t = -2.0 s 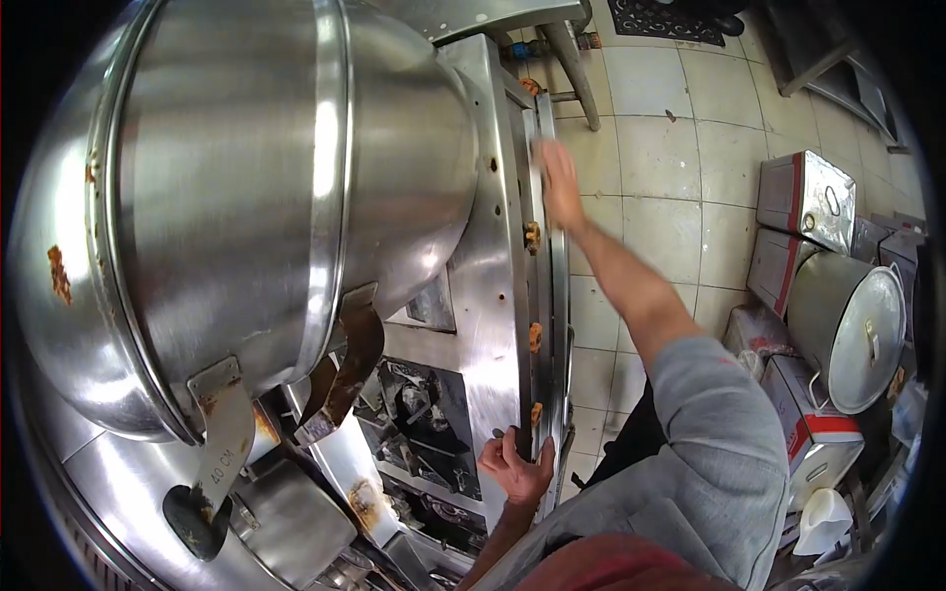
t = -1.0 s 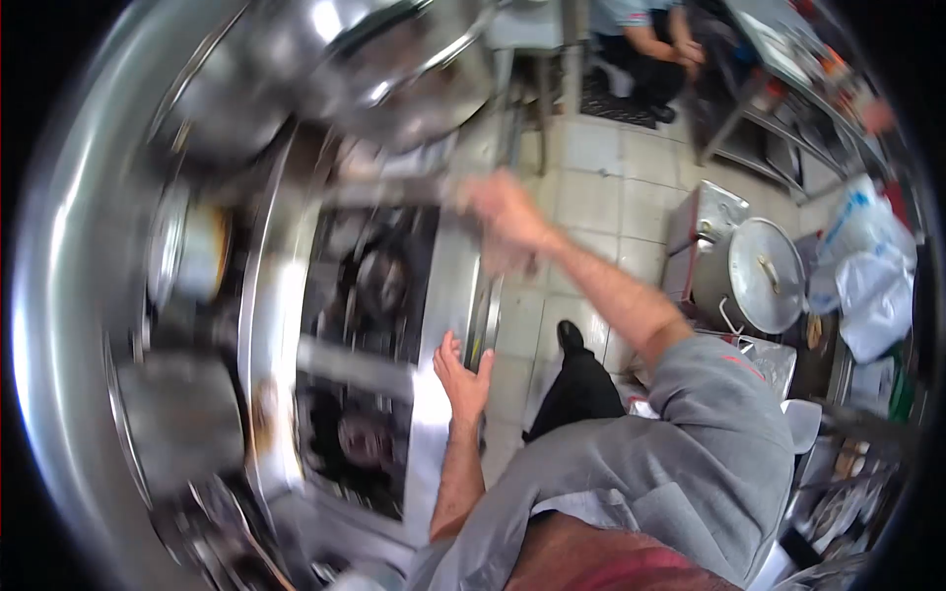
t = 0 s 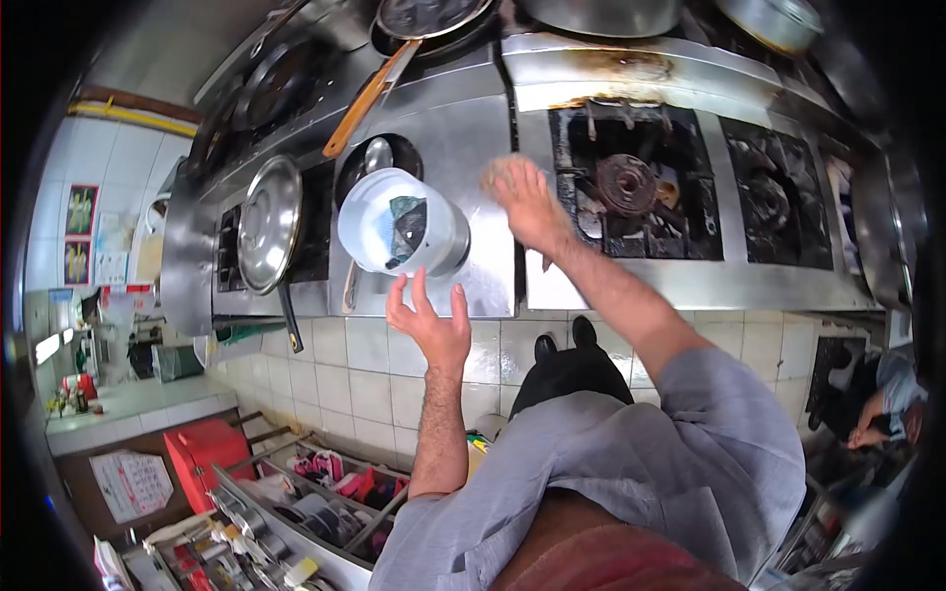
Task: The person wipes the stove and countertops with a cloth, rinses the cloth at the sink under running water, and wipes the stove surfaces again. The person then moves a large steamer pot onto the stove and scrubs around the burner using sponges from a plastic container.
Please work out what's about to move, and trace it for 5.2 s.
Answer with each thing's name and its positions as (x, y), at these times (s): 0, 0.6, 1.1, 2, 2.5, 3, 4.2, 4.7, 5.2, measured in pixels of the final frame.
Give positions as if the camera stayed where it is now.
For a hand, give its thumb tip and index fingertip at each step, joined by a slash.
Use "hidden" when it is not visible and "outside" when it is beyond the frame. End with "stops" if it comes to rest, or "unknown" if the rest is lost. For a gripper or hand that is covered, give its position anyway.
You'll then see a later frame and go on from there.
beige cleaning cloth: (503, 177) (432, 166) (476, 301) (238, 336) (217, 305) (228, 310) (138, 284) (186, 245) (185, 243)
translucent plastic container with sponges: (399, 225) (403, 254) (403, 249) (402, 262) stops
white faucet handle: hidden hidden hidden hidden hidden (150, 262) (186, 201) stops
left hand: (458, 291)/(426, 270) (418, 297)/(401, 295) (416, 312)/(393, 300) (268, 446)/(260, 444) (260, 435)/(259, 435) (182, 355)/(180, 351) (190, 202)/(189, 193) (187, 208)/(184, 200) (181, 232)/(187, 230)
right hand: (518, 202)/(503, 179) (451, 177)/(424, 174) (506, 322)/(474, 312) (243, 343)/(238, 331) (226, 321)/(214, 308) (233, 322)/(227, 311) (135, 283)/(139, 279) (184, 239)/(185, 236) (179, 231)/(179, 228)

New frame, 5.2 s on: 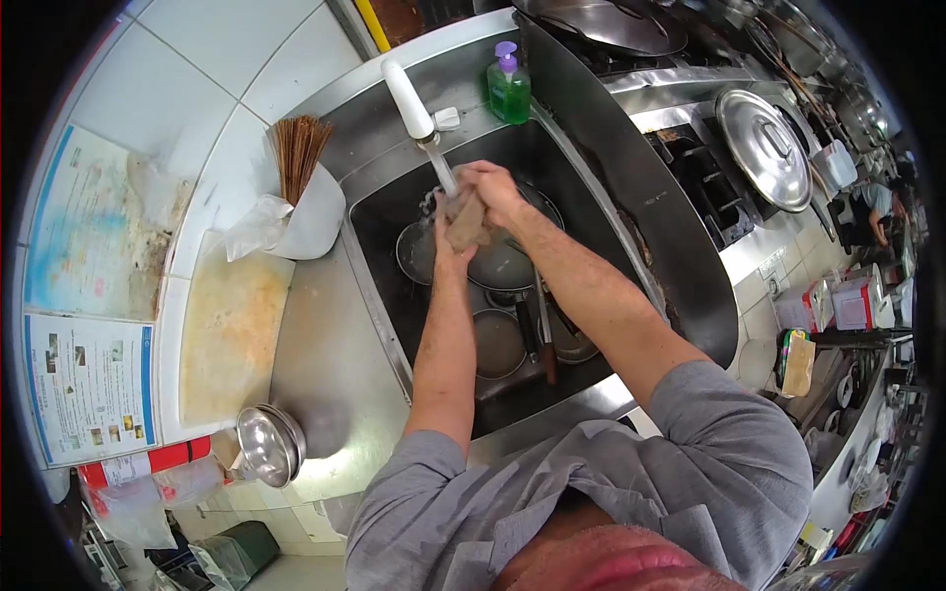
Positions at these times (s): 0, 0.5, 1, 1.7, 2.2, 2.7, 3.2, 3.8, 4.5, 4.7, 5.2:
beige cleaning cloth: (467, 219) (471, 198) (469, 184) (471, 222) (467, 208) (473, 206) (484, 211) (483, 208) (473, 210) (492, 200) (477, 216)
left hand: (441, 195)/(464, 187) (459, 181)/(455, 172) (482, 182)/(466, 169) (479, 190)/(476, 181) (462, 188)/(453, 183) (450, 193)/(451, 192) (463, 199)/(459, 188) (481, 179)/(482, 176) (443, 179)/(437, 181) (492, 187)/(479, 187) (466, 183)/(465, 173)
right hand: (462, 181)/(454, 174) (483, 182)/(464, 177) (484, 165)/(461, 179) (454, 226)/(437, 219) (461, 228)/(459, 214) (499, 190)/(500, 180) (471, 172)/(471, 176) (501, 178)/(484, 199) (495, 188)/(482, 197) (485, 176)/(467, 187) (472, 158)/(462, 161)

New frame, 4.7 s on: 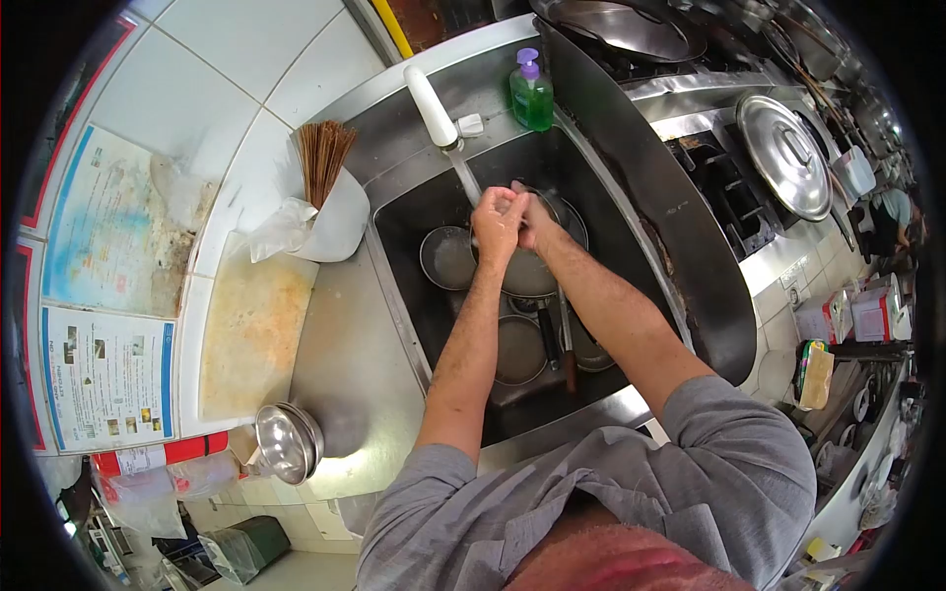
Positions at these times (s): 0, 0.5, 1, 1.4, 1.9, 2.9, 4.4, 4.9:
beige cleaning cloth: (516, 207) (501, 224) (495, 230) (494, 212) (505, 223) (511, 270) (848, 364) (855, 343)
left hand: (516, 195)/(503, 194) (490, 190)/(489, 180) (497, 203)/(490, 197) (463, 209)/(493, 206) (504, 198)/(490, 202) (496, 247)/(493, 242) (848, 359)/(847, 340) (876, 333)/(873, 329)
right hand: (509, 183)/(491, 194) (496, 165)/(486, 168) (475, 249)/(473, 242) (482, 226)/(486, 218) (500, 202)/(486, 205) (500, 224)/(481, 254) (859, 364)/(858, 348) (869, 334)/(862, 332)

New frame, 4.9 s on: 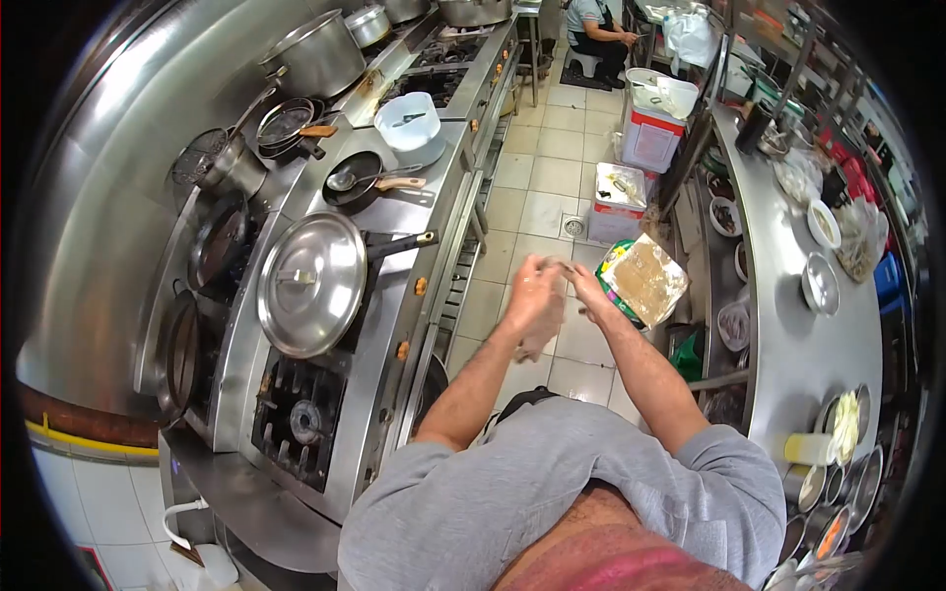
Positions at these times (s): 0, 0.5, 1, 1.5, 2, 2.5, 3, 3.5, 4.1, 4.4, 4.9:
beige cleaning cloth: (542, 313) (547, 157) (466, 105) (481, 66) (495, 25) (471, 59) (441, 89) (427, 97) (421, 59) (460, 53) (410, 54)
left hand: (554, 266)/(548, 264) (543, 153)/(536, 144) (478, 124)/(469, 123) (465, 95)/(457, 95) (445, 83)/(438, 88) (454, 93)/(448, 99) (456, 102)/(448, 108) (453, 110)/(445, 113) (446, 94)/(438, 98) (455, 91)/(448, 97) (439, 77)/(433, 81)
right hand: (561, 267)/(563, 264) (555, 146)/(539, 151) (448, 115)/(464, 98) (484, 55)/(500, 50) (490, 15)/(492, 16) (476, 70)/(466, 66) (441, 87)/(427, 91) (443, 96)/(432, 95) (434, 59)/(427, 59) (464, 50)/(458, 52) (416, 55)/(410, 55)

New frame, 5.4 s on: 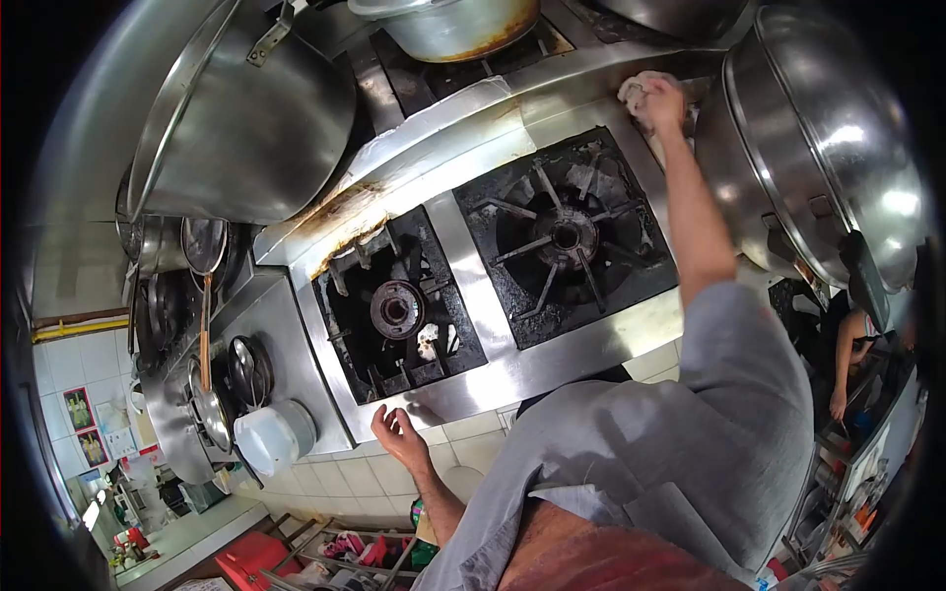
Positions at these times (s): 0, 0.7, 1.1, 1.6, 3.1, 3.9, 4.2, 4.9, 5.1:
beige cleaning cloth: (645, 96) (663, 75) (562, 100) (646, 101) (807, 265) (599, 335) (665, 329) (748, 269) (760, 257)
left hand: (399, 412)/(384, 407) (389, 414)/(372, 411) (384, 373)/(368, 368) (403, 379)/(389, 372) (662, 339)/(659, 322) (471, 445)/(458, 434) (467, 451)/(452, 440) (576, 364)/(571, 346) (572, 357)/(567, 341)
right hand: (648, 98)/(645, 84) (652, 67)/(652, 63) (530, 90)/(539, 85) (625, 135)/(616, 125) (814, 268)/(816, 261) (594, 338)/(602, 329) (680, 330)/(681, 323) (740, 273)/(747, 266) (755, 257)/(761, 252)

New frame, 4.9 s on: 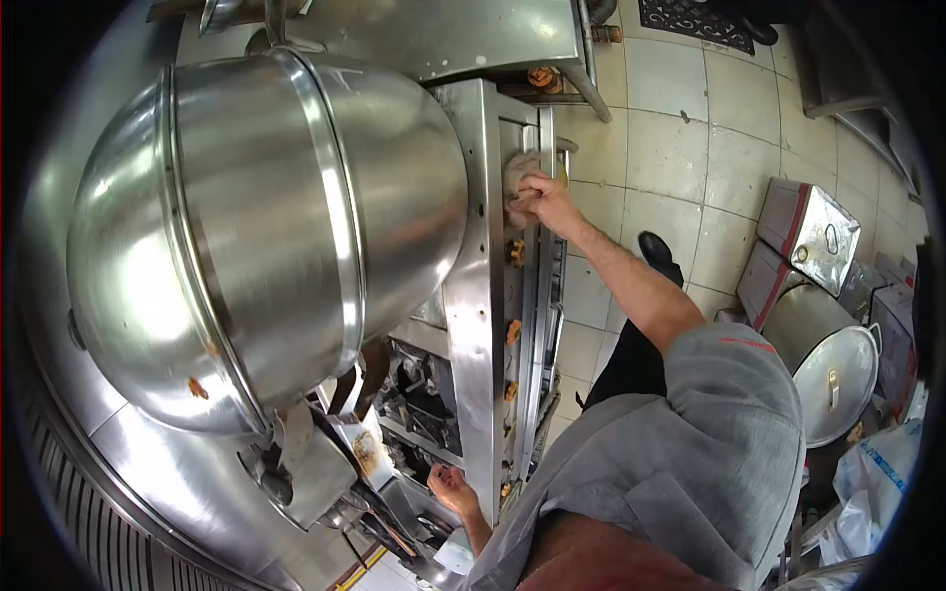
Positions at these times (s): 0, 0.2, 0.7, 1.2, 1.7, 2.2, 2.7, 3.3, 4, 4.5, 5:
beige cleaning cloth: (520, 188) (524, 140) (536, 142) (534, 416) (521, 511) (467, 505) (480, 219) (455, 14) hidden hidden hidden
large steel steamer pot with domed lid: (266, 236) (266, 236) (266, 236) (266, 236) (266, 236) (266, 236) (266, 236) (265, 188) (306, 152) (296, 145) (304, 161)
left hand: (455, 467)/(439, 465) (452, 464)/(438, 461) (484, 510)/(470, 508) (537, 562)/(529, 563) (543, 548)/(536, 549) (470, 536)/(465, 535) (461, 477)/(444, 471) (341, 422)/(333, 401) (315, 419)/(332, 417) (298, 419)/(311, 425) (315, 455)/(319, 459)
right hand: (521, 204)/(513, 191) (521, 150)/(516, 139) (537, 155)/(533, 135) (529, 428)/(524, 416) (513, 515)/(508, 513) (487, 512)/(476, 513) (516, 236)/(473, 225) outside (238, 75)/(250, 81) (238, 82)/(249, 87) (243, 93)/(253, 98)

